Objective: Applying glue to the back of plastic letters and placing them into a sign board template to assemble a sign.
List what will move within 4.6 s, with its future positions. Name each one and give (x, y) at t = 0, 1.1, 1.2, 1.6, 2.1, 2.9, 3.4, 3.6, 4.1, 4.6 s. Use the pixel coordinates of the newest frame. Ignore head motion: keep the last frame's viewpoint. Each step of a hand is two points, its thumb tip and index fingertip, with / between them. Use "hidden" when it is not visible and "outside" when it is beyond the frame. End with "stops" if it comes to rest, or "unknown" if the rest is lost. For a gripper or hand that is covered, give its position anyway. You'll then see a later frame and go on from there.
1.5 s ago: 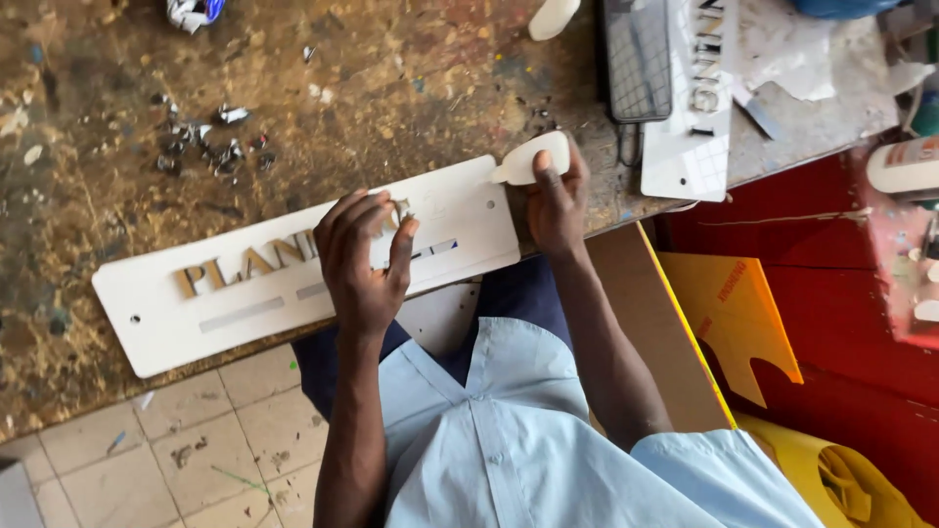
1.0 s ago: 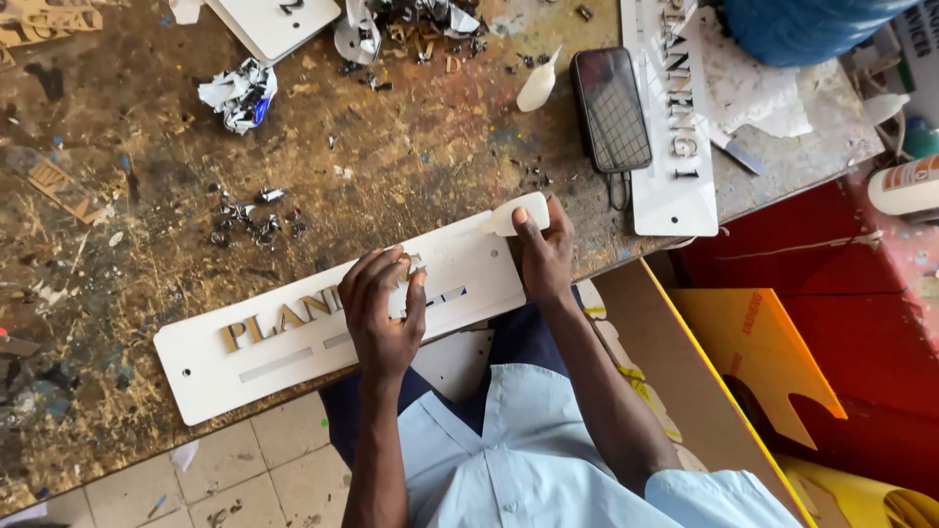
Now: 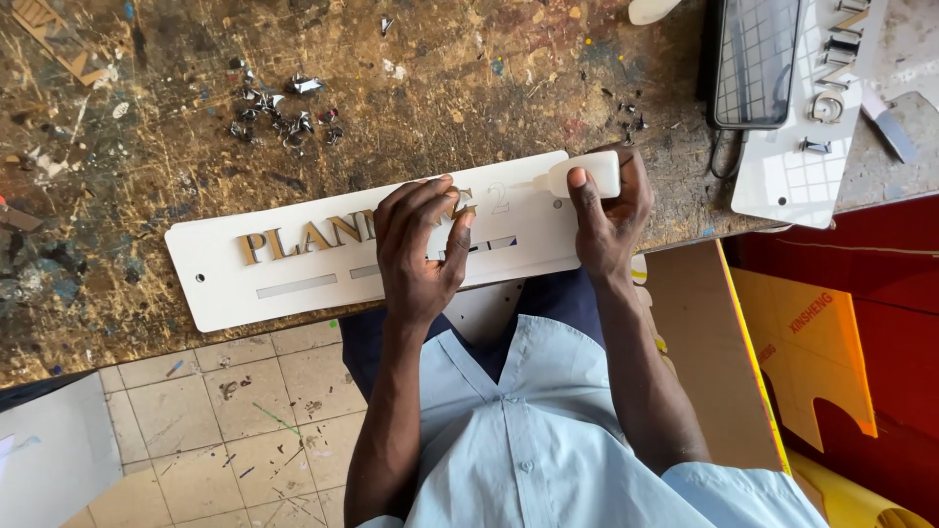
white squeeze glue bottle: (585, 176) (591, 178) (593, 178) (595, 182) (591, 185) (596, 188) (614, 180) (613, 171) (615, 124) (608, 107)
right hand: (578, 178)/(587, 173) (582, 178)/(595, 173) (585, 178)/(594, 174) (586, 182)/(596, 176) (579, 184)/(590, 180) (586, 183)/(596, 182) (613, 171)/(617, 173) (614, 170)/(631, 166) (597, 127)/(623, 104) (649, 157)/(672, 145)

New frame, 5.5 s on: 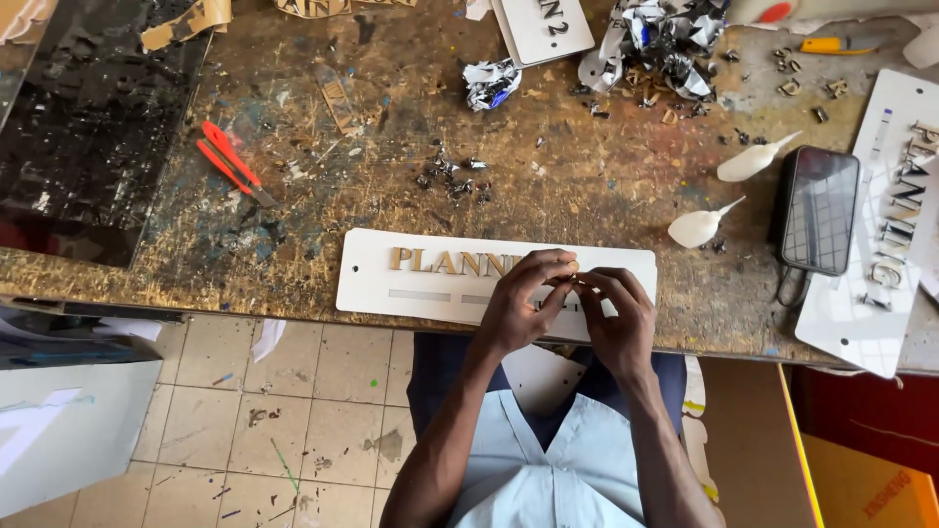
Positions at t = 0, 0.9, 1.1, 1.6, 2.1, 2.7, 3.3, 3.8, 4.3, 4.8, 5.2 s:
gold plastic number 2: (574, 276) (598, 262) (596, 266) stops
left hand: (570, 284)/(576, 266) (581, 278)/(588, 238) (581, 283)/(592, 238) (581, 285)/(598, 248) (584, 285)/(601, 251) stops
right hand: (581, 282)/(577, 275) (604, 273)/(605, 268) (602, 276)/(604, 269) (600, 278)/(603, 272) (600, 280)/(603, 274) (602, 282)/(604, 276) stops

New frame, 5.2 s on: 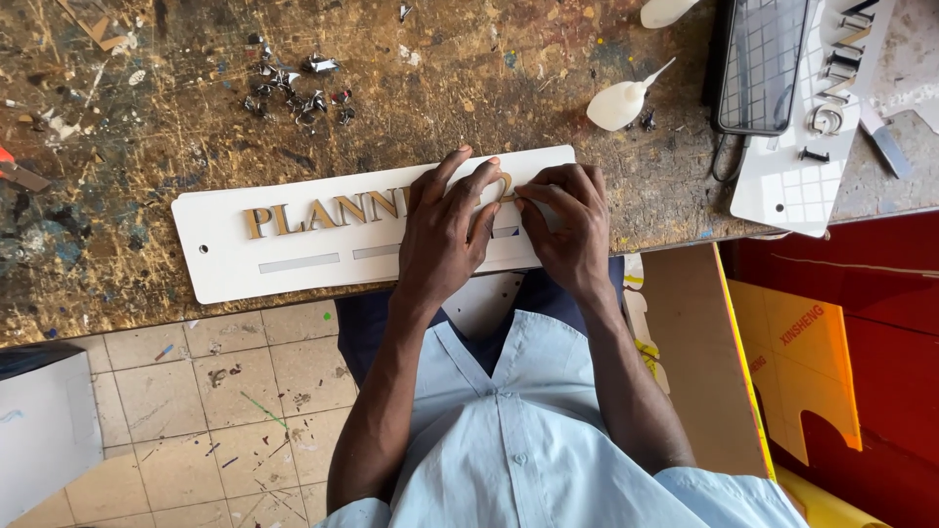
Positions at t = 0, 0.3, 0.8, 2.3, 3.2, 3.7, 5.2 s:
left hand: (497, 203)/(500, 165) (496, 203)/(501, 166) (496, 203)/(499, 165) (496, 201)/(499, 166) (475, 203)/(488, 167) (451, 209)/(470, 189) (206, 261)/(177, 236)
right hand: (520, 196)/(518, 189) (519, 197)/(518, 189) (520, 196)/(518, 190) (521, 194)/(517, 190) (527, 192)/(523, 189) (526, 194)/(523, 193) (551, 178)/(546, 171)

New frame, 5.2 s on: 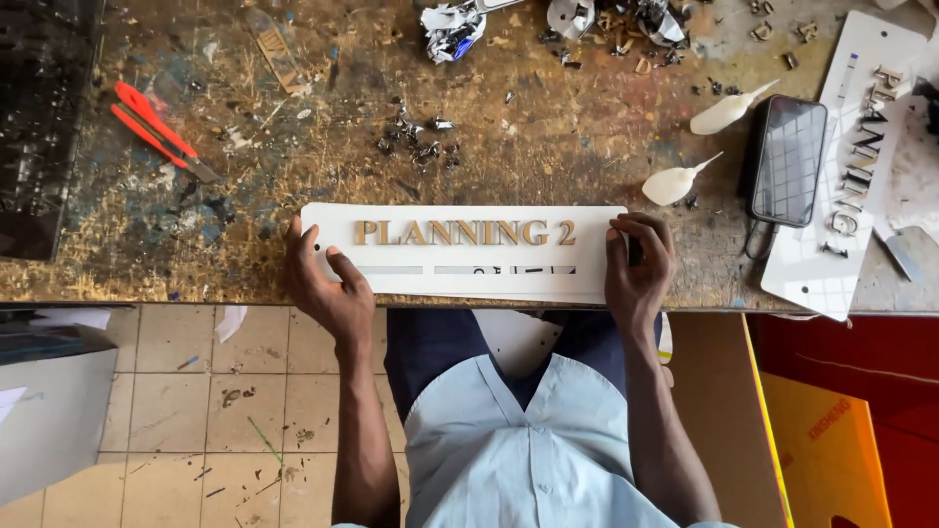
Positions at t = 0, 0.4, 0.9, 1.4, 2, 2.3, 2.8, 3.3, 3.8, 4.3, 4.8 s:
gold plastic number 2: (566, 233) (566, 233) (567, 225) (557, 214) (578, 141) (578, 118) (569, 122) (558, 146) (539, 160) (543, 150) (540, 131)
white sign board with gold PLANNING letters: (465, 251) (470, 250) (467, 237) (454, 232) (448, 75) (458, 57) (444, 69) (416, 126) (432, 178) (432, 167) (442, 152)
pile of small foil scraps: (418, 138) (418, 138) (418, 138) (418, 138) (418, 138) (420, 137) (383, 126) (346, 115) (311, 104) stops
left hand: (326, 250)/(315, 225) (325, 250)/(307, 226) (314, 244)/(282, 220) (287, 241)/(266, 223) (457, 227)/(462, 195) (478, 188)/(481, 167) (409, 163)/(398, 167) (341, 179)/(348, 166) (386, 229)/(387, 226) (392, 227)/(391, 224) (395, 228)/(389, 214)
right hand: (615, 227)/(612, 221) (621, 247)/(627, 233) (613, 232)/(619, 216) (634, 214)/(644, 185) (638, 162)/(613, 139) (638, 149)/(612, 124) (630, 147)/(605, 130) (622, 153)/(596, 145) (606, 160)/(584, 159) (596, 142)/(583, 135) (589, 132)/(605, 104)

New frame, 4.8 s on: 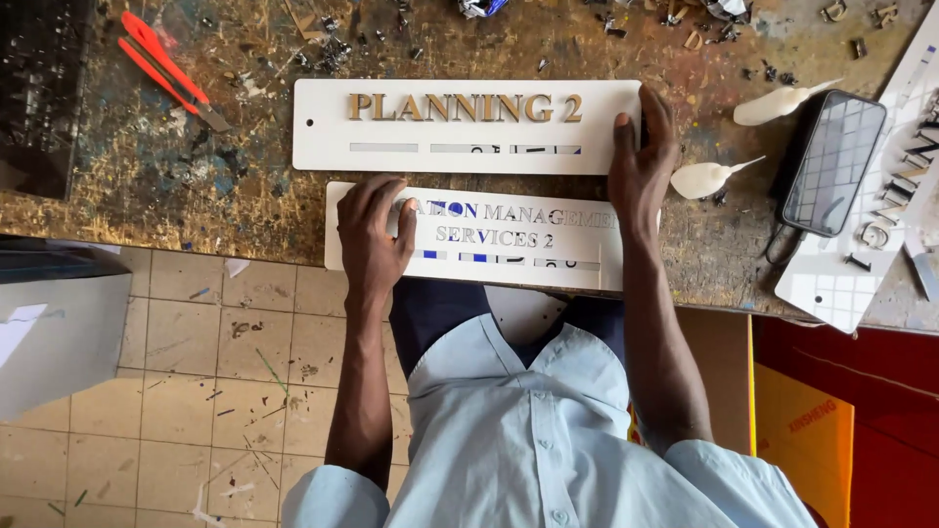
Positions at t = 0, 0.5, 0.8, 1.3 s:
left hand: (411, 201)/(405, 184) (406, 192)/(386, 171) (404, 206)/(395, 194) (404, 203)/(393, 191)
right hand: (624, 115)/(646, 84) (581, 184)/(612, 142) (603, 174)/(623, 138) (608, 172)/(622, 142)

